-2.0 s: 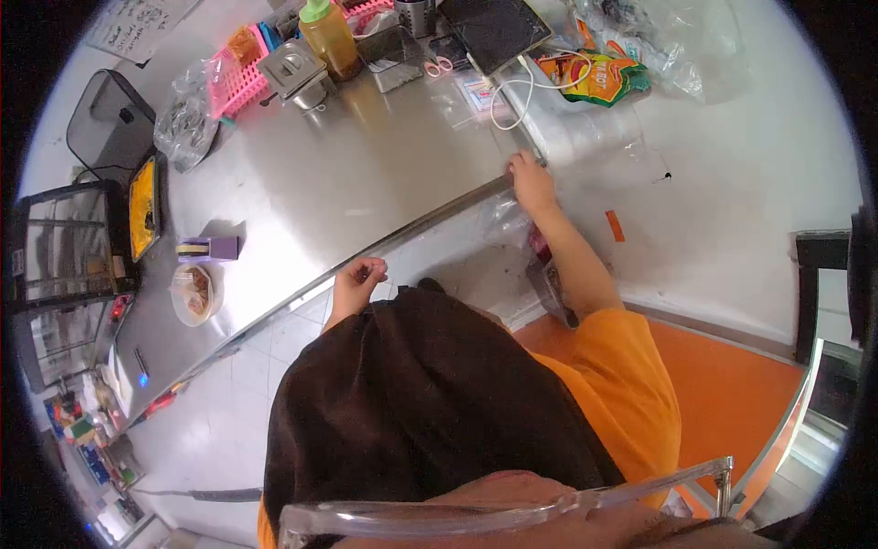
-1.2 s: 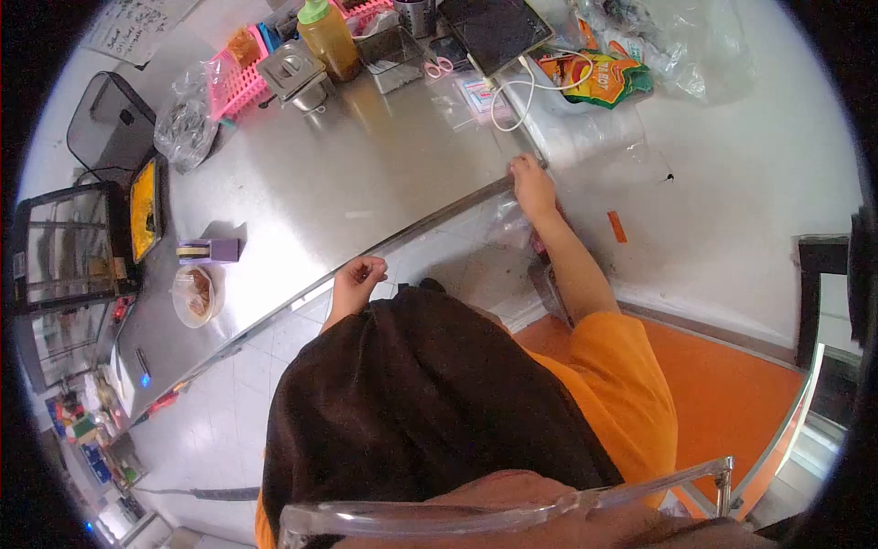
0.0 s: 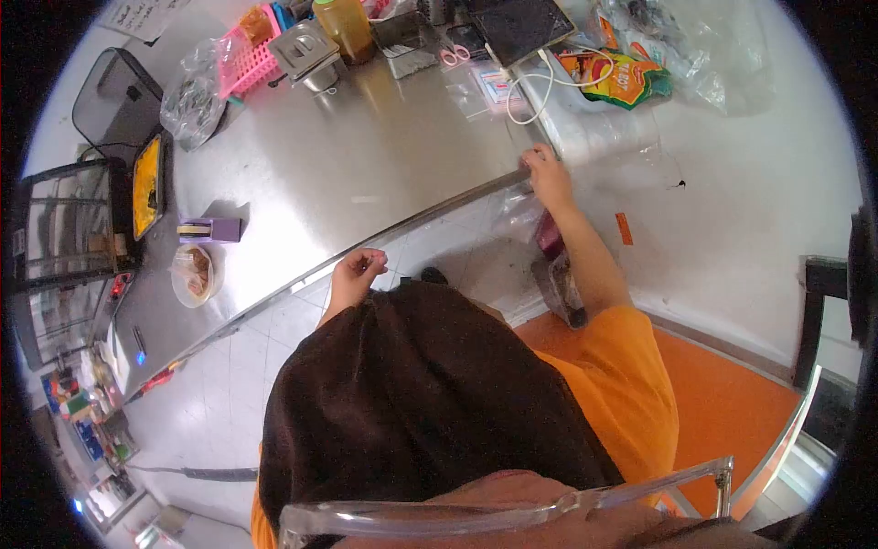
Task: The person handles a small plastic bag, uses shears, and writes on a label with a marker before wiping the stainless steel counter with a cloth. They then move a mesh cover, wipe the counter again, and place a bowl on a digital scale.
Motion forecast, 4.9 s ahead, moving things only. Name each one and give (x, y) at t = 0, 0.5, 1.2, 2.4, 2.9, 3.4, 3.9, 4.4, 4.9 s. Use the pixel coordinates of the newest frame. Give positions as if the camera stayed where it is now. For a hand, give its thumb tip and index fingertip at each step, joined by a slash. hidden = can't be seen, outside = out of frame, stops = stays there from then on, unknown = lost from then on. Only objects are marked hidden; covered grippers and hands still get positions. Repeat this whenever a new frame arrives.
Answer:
crumpled white tissue: hidden hidden hidden (532, 188) (528, 184) (516, 270) (429, 277) (473, 220) (464, 209)
clear tape scraps: hidden hidden hidden hidden hidden hidden (416, 263) (399, 272) (396, 263)
left hand: (382, 260)/(382, 257) (380, 259)/(381, 257) (379, 261)/(378, 258) (373, 265)/(374, 263) (380, 259)/(381, 257) (384, 255)/(387, 253) (413, 257)/(418, 255) (388, 269)/(388, 266) (383, 261)/(383, 259)
right hand: (533, 166)/(527, 157) (530, 160)/(531, 159) (530, 164)/(529, 159) (532, 161)/(536, 158) (524, 159)/(524, 171) (513, 253)/(515, 251) (414, 264)/(425, 259) (479, 197)/(487, 187) (479, 194)/(486, 185)

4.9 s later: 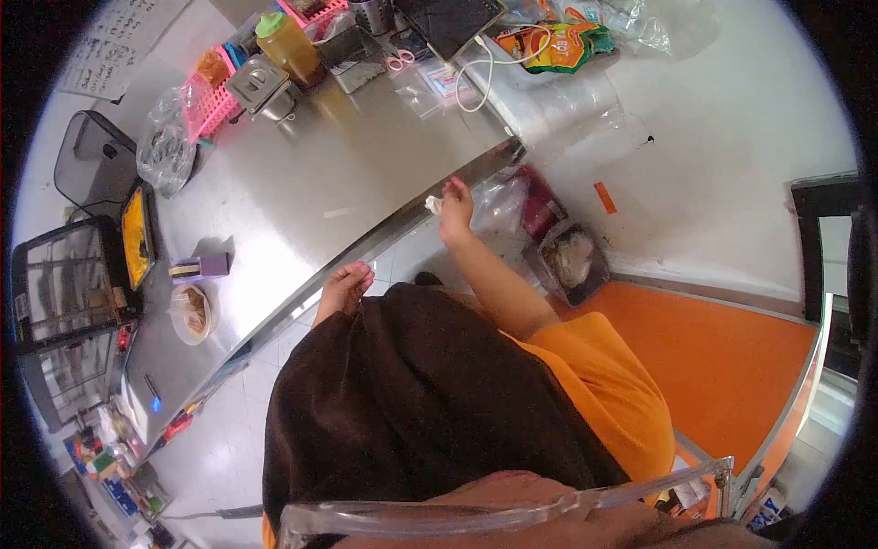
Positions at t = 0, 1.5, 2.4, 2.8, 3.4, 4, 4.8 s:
clear tape scraps: (373, 268) (379, 241) (372, 245) (370, 250) (359, 257) (358, 256) (354, 262)
left hand: (360, 267)/(361, 266) (367, 242)/(368, 240) (360, 245)/(361, 244) (359, 252)/(359, 249) (347, 258)/(348, 256) (346, 257)/(347, 256) (344, 265)/(347, 263)

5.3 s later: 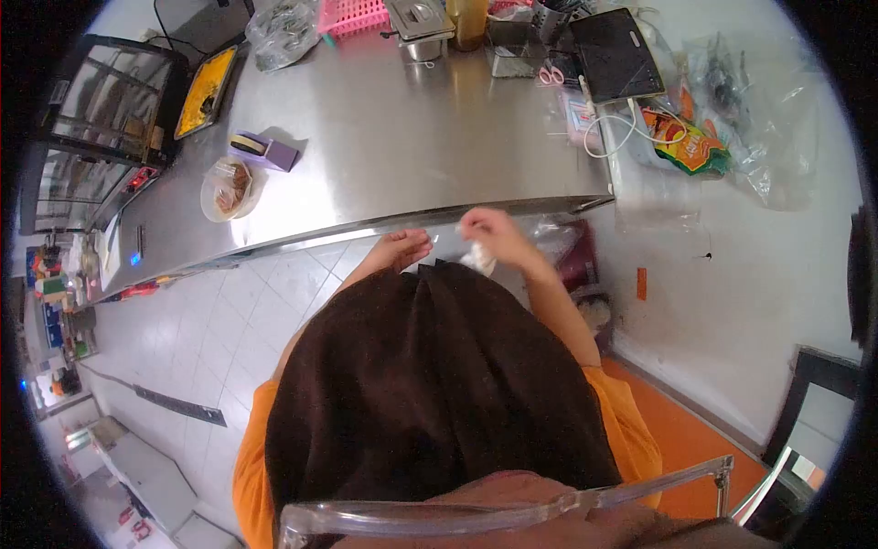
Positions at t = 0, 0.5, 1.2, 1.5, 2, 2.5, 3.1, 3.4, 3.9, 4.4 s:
crumpled white tissue: (477, 258) (430, 266) hidden hidden hidden hidden hidden hidden (432, 221) hidden
clear tape scraps: (434, 239) (405, 246) hidden hidden hidden hidden hidden hidden hidden hidden
left hand: (420, 235)/(424, 234) (397, 249)/(402, 246) (282, 267)/(287, 268) (285, 272)/(289, 272) (289, 269)/(294, 270) (291, 269)/(295, 269) (298, 266)/(303, 268) (302, 267)/(307, 270) (296, 272)/(302, 275) (303, 277)/(308, 279)
right hand: (466, 229)/(465, 230) (411, 247)/(415, 236) (415, 214)/(414, 200) (414, 215)/(412, 201) (416, 214)/(413, 201) (418, 213)/(423, 207) (422, 202)/(416, 196) (420, 202)/(416, 196) (411, 200)/(406, 194) (421, 208)/(419, 202)

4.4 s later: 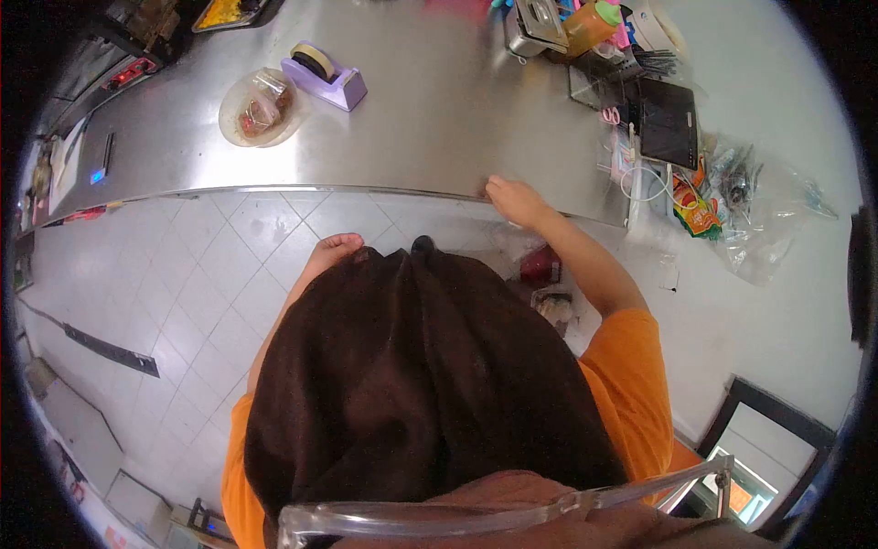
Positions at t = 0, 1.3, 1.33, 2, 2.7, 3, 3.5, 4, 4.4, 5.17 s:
crumpled white tissue: hidden (484, 226) (484, 226) (480, 220) (482, 232) (475, 280) (461, 253) (427, 212) (429, 200) (436, 204)
clear tape scraps: hidden hidden hidden hidden (408, 219) (416, 229) (422, 246) (360, 236) (330, 238) (334, 229)
left hand: (358, 240)/(360, 243) (359, 237)/(361, 238) (359, 237)/(361, 238) (350, 242)/(353, 240) (399, 214)/(399, 213) (406, 229)/(407, 223) (412, 239)/(415, 235) (353, 229)/(355, 227) (324, 229)/(326, 227) (326, 221)/(328, 220)
right hand: (498, 199)/(496, 193) (489, 199)/(492, 196) (489, 199)/(491, 195) (488, 213)/(488, 206) (486, 223)/(486, 217) (473, 261)/(472, 260) (468, 224)/(473, 214) (459, 203)/(470, 197) (462, 191)/(472, 195) (465, 201)/(466, 199)

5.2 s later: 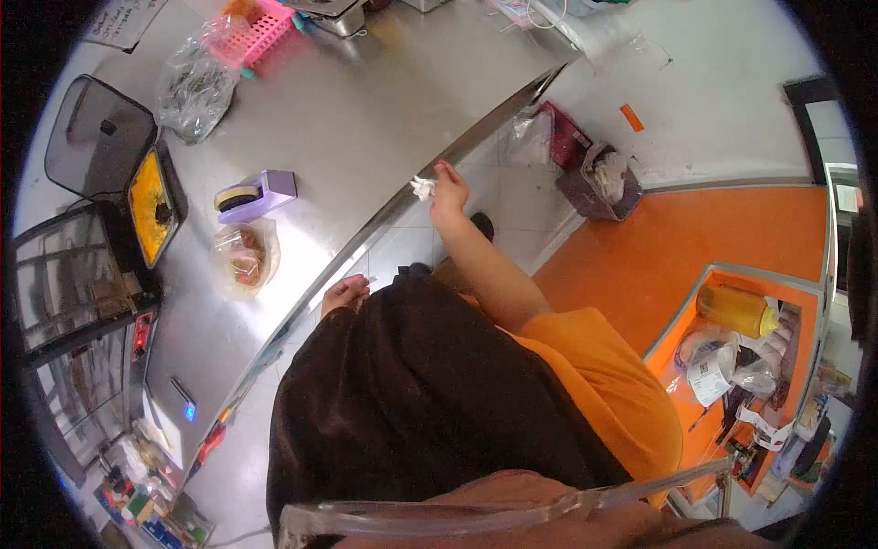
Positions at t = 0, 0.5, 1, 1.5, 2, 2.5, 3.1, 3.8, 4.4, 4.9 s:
crumpled white tissue: (423, 187) (433, 172) (430, 180) (433, 181) (436, 181) (434, 181) (435, 181) (435, 186) (437, 180) (442, 183)

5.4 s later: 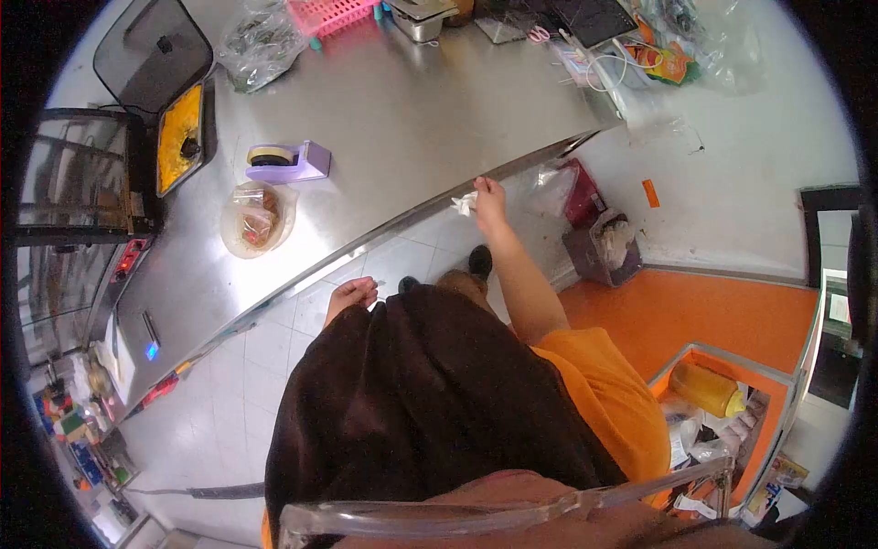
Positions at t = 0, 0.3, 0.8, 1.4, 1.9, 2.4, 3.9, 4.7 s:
crumpled white tissue: (465, 203) (463, 216) (473, 216) (477, 214) (475, 249) (439, 267) hidden hidden
left hand: (367, 283)/(369, 281) (364, 285)/(367, 282) (363, 283)/(367, 279) (359, 288)/(362, 284) (357, 291)/(361, 288) (368, 280)/(374, 275) (349, 282)/(356, 279) (353, 281)/(358, 278)
right hand: (478, 177)/(473, 180) (476, 184)/(478, 183) (475, 179)/(485, 178) (471, 172)/(479, 183) (468, 216)/(466, 210) (421, 240)/(414, 235) (407, 215)/(405, 207) (409, 212)/(404, 206)

